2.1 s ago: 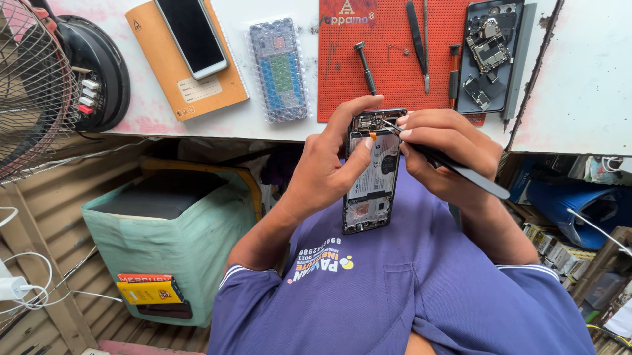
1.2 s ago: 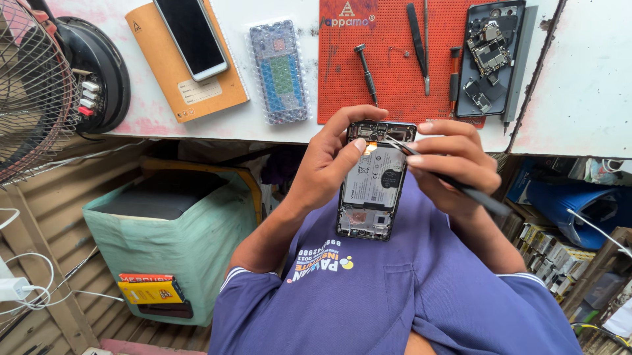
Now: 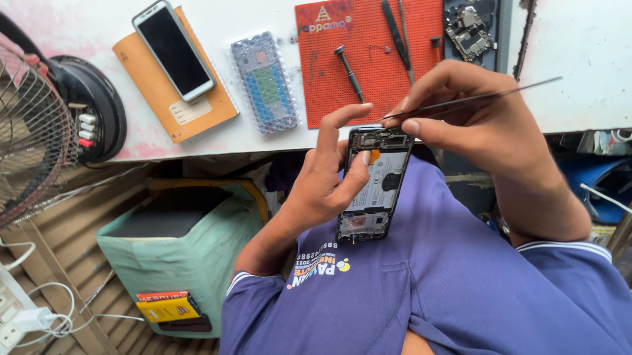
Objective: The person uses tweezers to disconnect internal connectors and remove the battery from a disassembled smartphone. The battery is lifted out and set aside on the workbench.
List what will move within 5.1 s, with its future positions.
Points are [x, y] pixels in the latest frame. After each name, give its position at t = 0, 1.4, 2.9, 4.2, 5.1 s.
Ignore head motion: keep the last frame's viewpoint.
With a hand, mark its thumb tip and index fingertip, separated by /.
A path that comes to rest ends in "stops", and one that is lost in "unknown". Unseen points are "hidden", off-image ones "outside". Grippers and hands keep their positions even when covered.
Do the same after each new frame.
black tweezers with silver tips: [469, 100] [479, 171] [431, 162] [422, 146] [418, 146]
left hand: [364, 159]/[360, 104] [367, 165]/[361, 128] [373, 155]/[372, 120] [384, 149]/[384, 113] [383, 146]/[385, 109]
right hand: [412, 127]/[410, 107] [423, 159]/[425, 141] [404, 161]/[399, 148] [388, 146]/[396, 124] [392, 143]/[393, 128]

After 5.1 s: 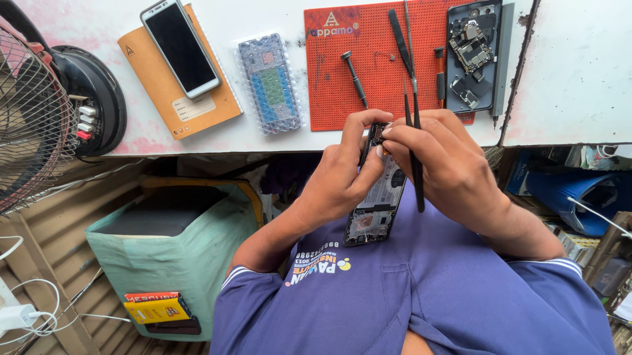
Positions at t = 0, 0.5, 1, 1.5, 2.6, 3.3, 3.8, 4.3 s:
black tweezers with silver tips: [416, 150] [415, 150] [413, 144] [409, 142] [467, 135] [434, 157] [432, 150] [427, 150]
left hand: [382, 149]/[384, 113] [387, 152]/[389, 114] [390, 154]/[393, 107] [386, 153]/[390, 106] [377, 145]/[386, 120] [394, 158]/[397, 115] [393, 151]/[400, 113] [394, 154]/[403, 108]
right hand: [390, 146]/[393, 131] [390, 146]/[394, 129] [392, 143]/[395, 127] [392, 137]/[395, 123] [431, 129]/[443, 117] [405, 156]/[412, 143] [402, 154]/[409, 142] [401, 145]/[410, 132]

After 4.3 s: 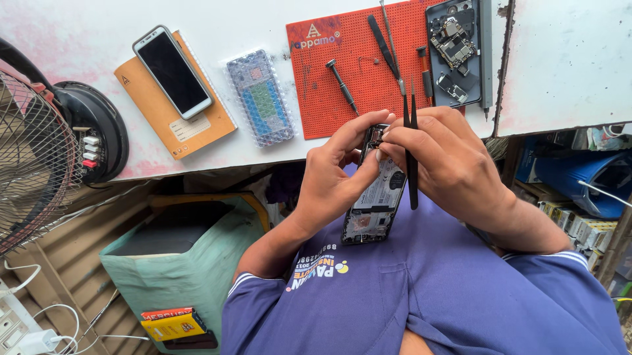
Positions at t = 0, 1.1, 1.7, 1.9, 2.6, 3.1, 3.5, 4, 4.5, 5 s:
black tweezers with silver tips: [411, 148] [398, 148] [455, 135] [442, 142] [419, 153] [424, 155] [425, 155] [419, 154] [412, 156] [420, 142]
left hand: [380, 154]/[384, 109] [365, 146]/[380, 111] [368, 142]/[376, 123] [375, 155]/[373, 124] [374, 155]/[369, 138] [378, 153]/[373, 126] [376, 156]/[370, 128] [383, 157]/[380, 122] [382, 154]/[385, 120] [372, 146]/[386, 118]
right hand: [386, 146]/[392, 133] [387, 154]/[386, 137] [414, 136]/[434, 127] [403, 143]/[422, 136] [408, 156]/[411, 157] [407, 159]/[413, 159] [407, 162]/[410, 164] [397, 162]/[399, 153] [396, 158]/[398, 143] [390, 145]/[401, 133]

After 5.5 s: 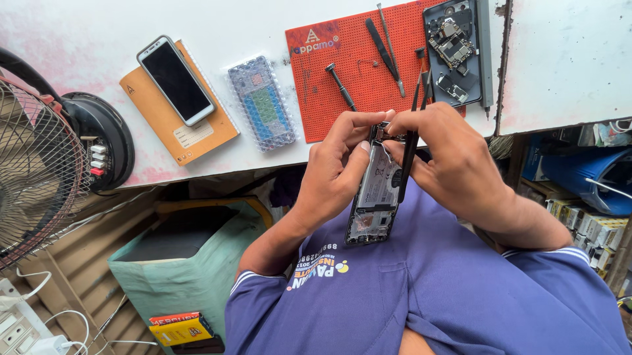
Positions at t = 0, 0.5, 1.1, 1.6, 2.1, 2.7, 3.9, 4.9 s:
black tweezers with silver tips: [413, 138] [411, 136] [407, 137] [509, 168] [510, 159] [471, 171] [475, 179] [560, 162]
left hand: [364, 144]/[383, 115] [370, 144]/[385, 115] [364, 144]/[376, 117] [371, 151]/[366, 127] [373, 157]/[371, 130] [370, 161]/[370, 144] [378, 165]/[379, 144] [380, 164]/[380, 137]
right hand: [387, 148]/[395, 125] [390, 148]/[396, 129] [395, 148]/[393, 127] [476, 165]/[457, 135] [462, 169]/[461, 136] [423, 162]/[442, 151] [424, 169]/[442, 162] [506, 139]/[506, 127]

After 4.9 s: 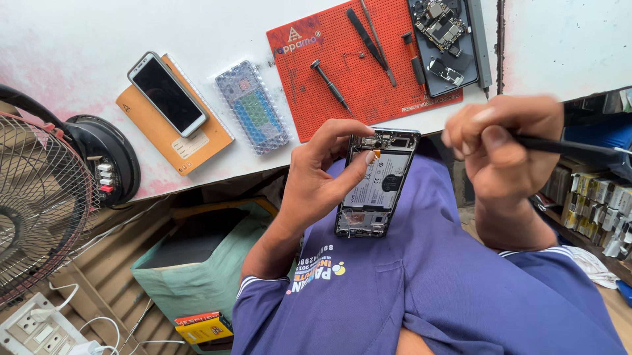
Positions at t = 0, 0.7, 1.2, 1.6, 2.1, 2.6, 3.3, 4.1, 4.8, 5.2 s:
disassembled smartphone with exposed battery: [375, 183] [375, 183] [375, 183] [374, 190] [372, 197] [378, 194] [382, 189] [380, 185] [382, 186] [377, 184]
black tweezers with silver tips: [553, 147] [381, 182] [386, 155] [403, 144] [443, 140] [451, 125] [452, 140] [418, 144] [433, 134] [466, 109]
left hand: [371, 159]/[369, 132] [375, 153]/[375, 111] [374, 150]/[374, 111] [367, 149]/[371, 125] [369, 150]/[367, 123] [373, 154]/[373, 127] [377, 150]/[381, 129] [366, 148]/[378, 133] [367, 153]/[382, 116] [366, 150]/[368, 120]
right hand: [494, 126]/[494, 113] [388, 148]/[385, 129] [390, 139]/[389, 123] [390, 150]/[382, 124] [377, 149]/[382, 127] [382, 150]/[385, 125] [404, 146]/[404, 124] [396, 151]/[402, 125] [390, 137]/[395, 115] [427, 112]/[434, 104]

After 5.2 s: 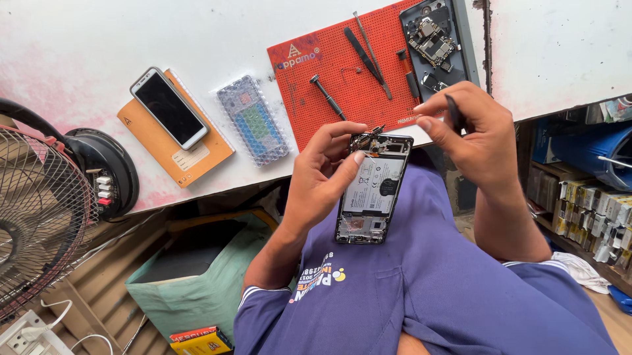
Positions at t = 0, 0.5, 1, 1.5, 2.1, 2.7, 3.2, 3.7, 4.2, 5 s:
disassembled smartphone with exposed battery: [372, 188] [350, 181] [325, 119] [375, 93] [342, 94] [335, 102] [338, 102] [337, 101] [334, 98] [332, 100]
black tweezers with silver tips: [454, 113] [372, 96] [367, 90] stops
left hand: [361, 156]/[363, 128] [323, 143]/[321, 126] [276, 117]/[268, 101] [307, 119]/[329, 100] [301, 111]/[330, 81] [297, 109]/[342, 90] [309, 111]/[348, 85] [309, 112]/[348, 83] [310, 111]/[346, 78] [313, 119]/[335, 82]
right hand: [418, 120]/[424, 112] [379, 105]/[370, 80] [376, 110]/[354, 108] [427, 52]/[419, 45] [373, 100]/[374, 75] [347, 135]/[346, 108] [344, 139]/[343, 115] [347, 133]/[345, 114] stops

